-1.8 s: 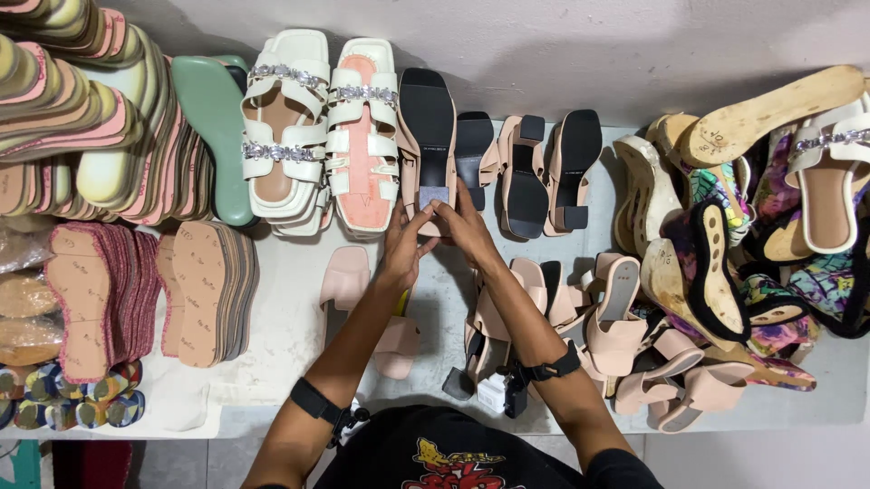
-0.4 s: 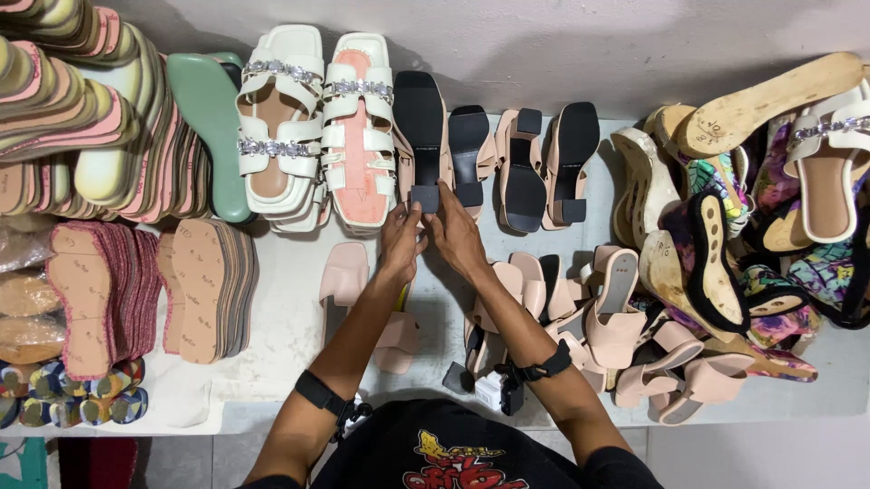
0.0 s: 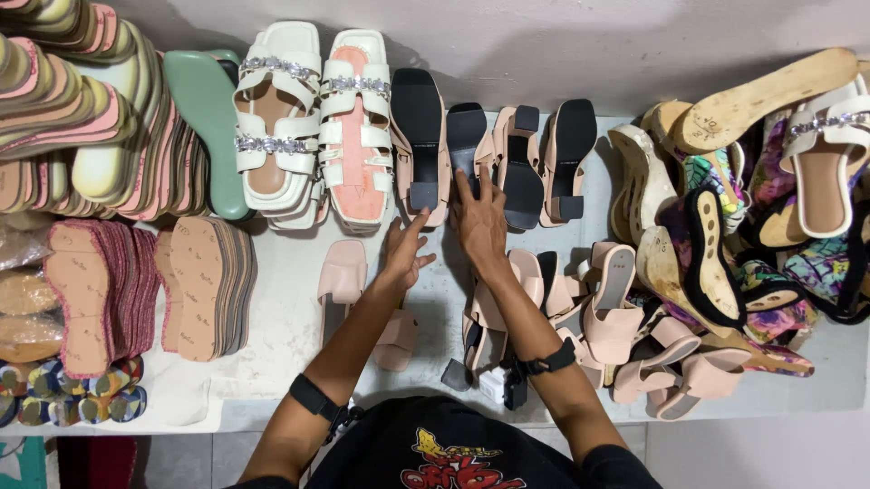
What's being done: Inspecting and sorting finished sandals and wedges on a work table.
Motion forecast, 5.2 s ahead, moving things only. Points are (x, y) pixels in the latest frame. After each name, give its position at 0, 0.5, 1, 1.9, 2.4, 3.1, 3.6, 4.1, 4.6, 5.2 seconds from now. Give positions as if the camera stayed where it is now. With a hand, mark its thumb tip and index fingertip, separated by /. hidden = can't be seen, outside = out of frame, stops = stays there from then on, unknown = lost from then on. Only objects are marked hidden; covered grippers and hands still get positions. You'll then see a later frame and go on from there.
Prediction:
pink sandal with yellow insole strip: (397, 326) (397, 326) (397, 326) (397, 326) (397, 326) (397, 326) (321, 333) (286, 327) (272, 325) (256, 336)
pink block-heel sandal with grey insole: (340, 289) (340, 289) (340, 289) (340, 289) (340, 289) (340, 289) (335, 292) (330, 296) (337, 298) (369, 278)
left hand: (423, 214)/(401, 218) (450, 242)/(448, 235) (453, 246)/(452, 224) (436, 257)/(438, 243) (354, 348)/(361, 329) (288, 389)/(304, 367) (317, 447)/(232, 381) (263, 373)/(266, 343) (253, 362)/(269, 334) (177, 364)/(239, 357)
right hand: (459, 205)/(461, 172) (461, 216)/(463, 190) (461, 216)/(464, 188) (472, 243)/(476, 208) (411, 348)/(412, 324) (387, 355)/(384, 348) (328, 384)/(318, 389) (312, 340)/(305, 326) (300, 339)/(276, 330) (334, 321)/(328, 290)

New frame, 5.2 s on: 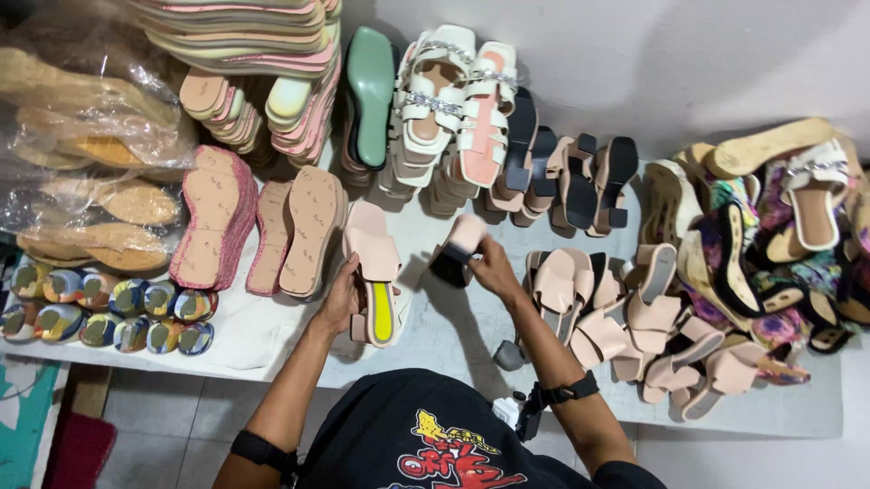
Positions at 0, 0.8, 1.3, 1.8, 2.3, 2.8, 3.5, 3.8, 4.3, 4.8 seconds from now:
pink sandal with yellow insole strip: (374, 272) (425, 265) (438, 272) (450, 274) (465, 249) (508, 225) hidden hidden hidden hidden
pink block-heel sandal with grey insole: (458, 250) (447, 311) (449, 328) (458, 330) (493, 288) (546, 251) (546, 176) (541, 164) stops
left hand: (355, 254)/(392, 266) (439, 294)/(443, 273) (466, 335)/(460, 295) (482, 336)/(482, 322) (527, 277)/(525, 278) (575, 245)/(562, 247) (552, 222)/(536, 209) (546, 213)/(537, 198) (553, 218)/(538, 191) (566, 218)/(542, 183)
right hand: (462, 256)/(462, 229) (456, 298)/(469, 258) (472, 309)/(492, 278) (485, 310)/(507, 282) (533, 325)/(532, 294) (595, 292)/(587, 266) (571, 190)/(570, 180) (564, 178)/(564, 168) (565, 165)/(558, 164) (565, 174)/(567, 170)

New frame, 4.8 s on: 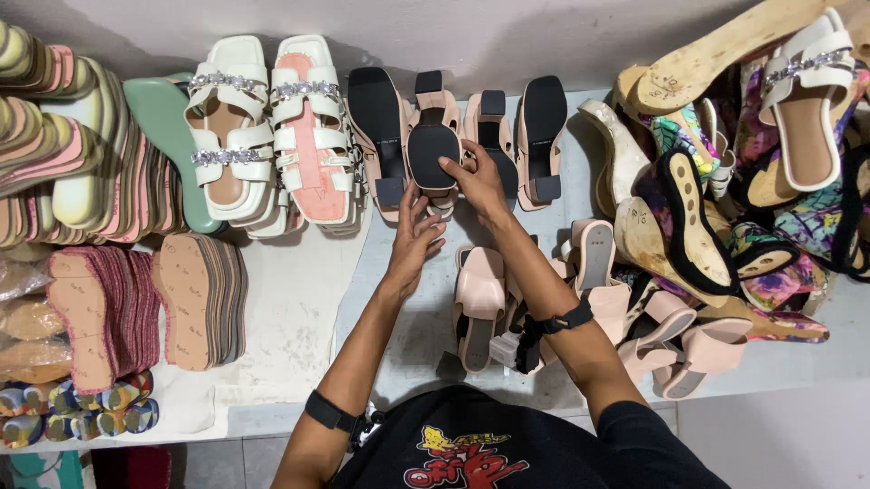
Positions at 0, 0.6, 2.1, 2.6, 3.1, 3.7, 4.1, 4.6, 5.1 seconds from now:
pink block-heel sandal with grey insole: (480, 304) (480, 304) (480, 304) (480, 307) (472, 306) (449, 308) (401, 355) (406, 365) (404, 369)
pink block-heel sandal with grey insole: (508, 284) (508, 284) (508, 284) (508, 284) (508, 284) (508, 284) (508, 284) (488, 309) (480, 300)
left hand: (442, 228)/(412, 184) (437, 242)/(414, 205) (436, 352)/(435, 322) (465, 329)/(443, 300) (455, 307)/(449, 303) (446, 318)/(444, 306) (400, 358)/(418, 358) (388, 374)/(417, 358) (372, 380)/(419, 360)
right hand: (443, 160)/(461, 143) (458, 177)/(474, 157) (461, 355)/(484, 325) (480, 324)/(496, 291) (488, 323)/(498, 284) (472, 311)/(471, 290) (449, 347)/(444, 322) (484, 322)/(503, 294) (491, 314)/(510, 274)

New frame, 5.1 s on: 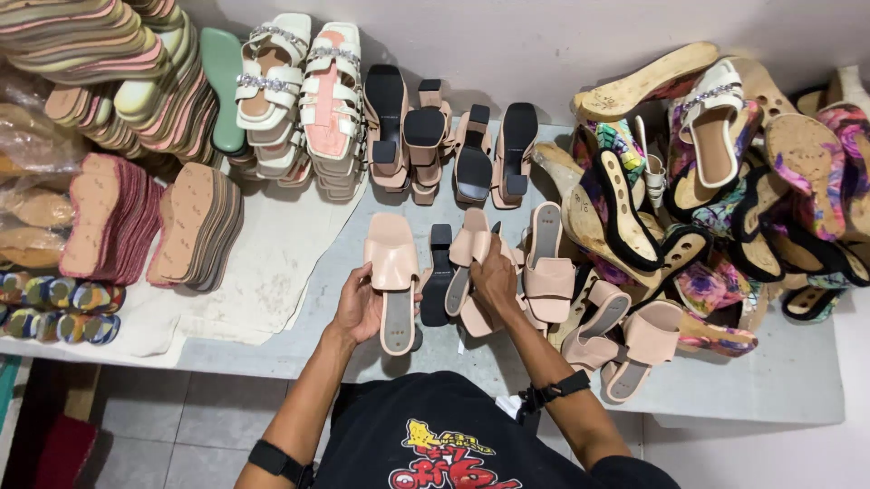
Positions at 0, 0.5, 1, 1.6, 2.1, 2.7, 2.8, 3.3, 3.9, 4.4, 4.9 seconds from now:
pink block-heel sandal with grey insole: (393, 281) (396, 273) (428, 269) (400, 232) (381, 235) (389, 243) (384, 236) (421, 220) hidden hidden hidden
pink block-heel sandal with grey insole: (466, 259) (475, 218) (459, 233) (415, 279) (416, 261) (411, 257) (410, 251) (445, 238) (514, 155) (505, 131) (507, 127)
left hand: (368, 265)/(409, 269) (370, 256)/(414, 263) (402, 230)/(444, 244) (422, 253)/(433, 254) (416, 249)/(390, 228) (419, 256)/(414, 234) (415, 250)/(418, 236) (443, 233)/(451, 234) (493, 203)/(487, 196) (486, 184)/(483, 173) (485, 184)/(480, 174)
right hand: (475, 264)/(497, 232) (490, 227)/(502, 209) (487, 232)/(496, 208) (448, 265)/(432, 252) (402, 316)/(424, 251) (409, 299)/(428, 244) (418, 287)/(436, 244) (457, 275)/(452, 268) (507, 189)/(501, 187) (496, 158)/(491, 159) (496, 158)/(493, 161)

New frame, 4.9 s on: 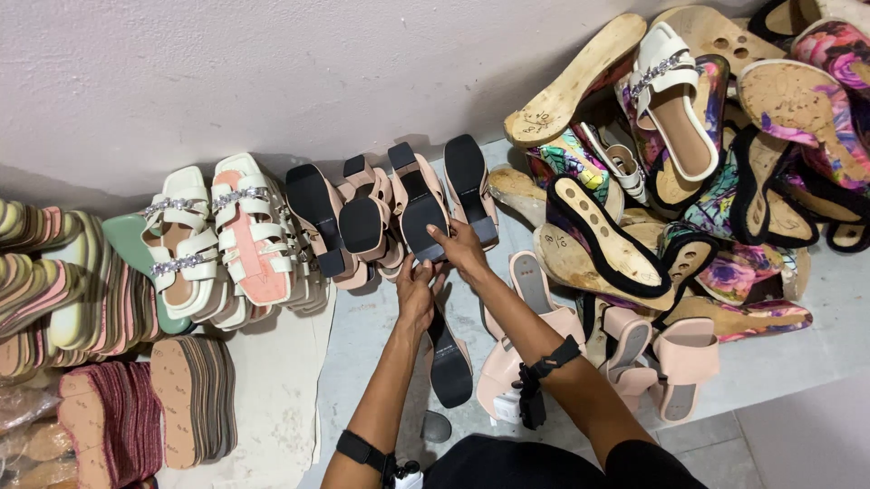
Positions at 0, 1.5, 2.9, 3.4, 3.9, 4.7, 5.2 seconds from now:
pink block-heel sandal with grey insole: (419, 204) (402, 250) stops
pink block-heel sandal with black sole: (446, 357) (446, 357) (421, 389) (422, 394) (411, 394) (419, 411) (415, 396)
pink block-heel sandal with grey insole: (544, 304) (544, 304) (533, 313) (522, 314) (516, 325) (446, 348) (449, 348)
left hand: (429, 262)/(423, 249) (411, 367)/(412, 353) (419, 395)/(422, 365) (425, 402)/(418, 362) (411, 397)/(399, 357) (345, 391)/(408, 361) (387, 399)/(401, 361)
right hand: (429, 231)/(431, 229) (449, 348)/(456, 322) (524, 370)/(557, 312) (530, 352)/(538, 334) (522, 373)/(513, 325) (452, 419)/(444, 408) (464, 423)/(439, 416)

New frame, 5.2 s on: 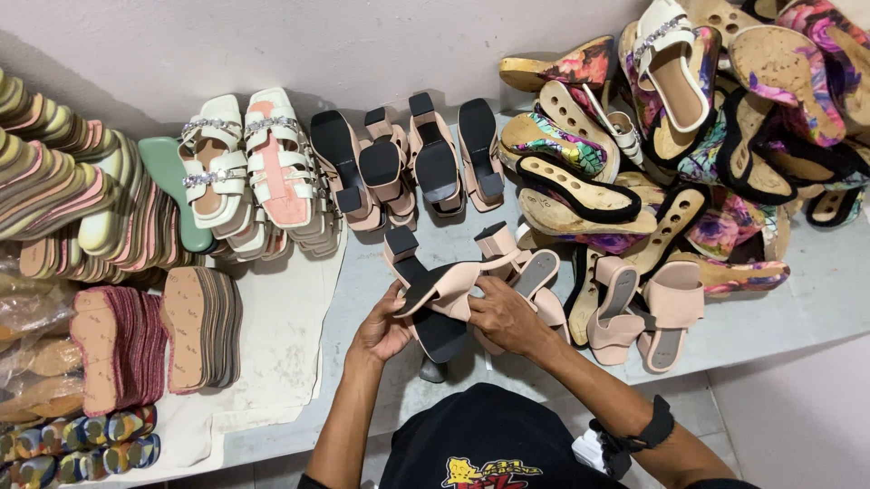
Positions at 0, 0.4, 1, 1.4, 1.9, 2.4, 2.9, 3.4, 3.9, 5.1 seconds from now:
pink block-heel sandal with black sole: (426, 306) (402, 272) (426, 300) (398, 298) (434, 325) (436, 349) (424, 358) hidden hidden hidden
pink block-heel sandal with grey insole: (455, 280) (450, 273) (461, 338) (449, 291) (433, 277) (432, 297) (426, 296) (458, 252) (463, 242) (477, 130)
left hand: (401, 302)/(413, 279) (408, 323)/(392, 269) (419, 347)/(413, 281) (359, 283)/(392, 262) (411, 295)/(422, 271) (440, 309)/(431, 283) (421, 294)/(435, 280) (440, 272)/(442, 266) (473, 296)/(446, 256) (484, 195)/(458, 182)
right hand: (472, 320)/(450, 310) (481, 299)/(474, 281) (500, 355)/(455, 303) (473, 338)/(468, 269) (440, 320)/(463, 248) (428, 328)/(453, 256) (439, 314)/(437, 285) (468, 272)/(469, 245) (478, 259)/(482, 236) (495, 167)/(494, 168)

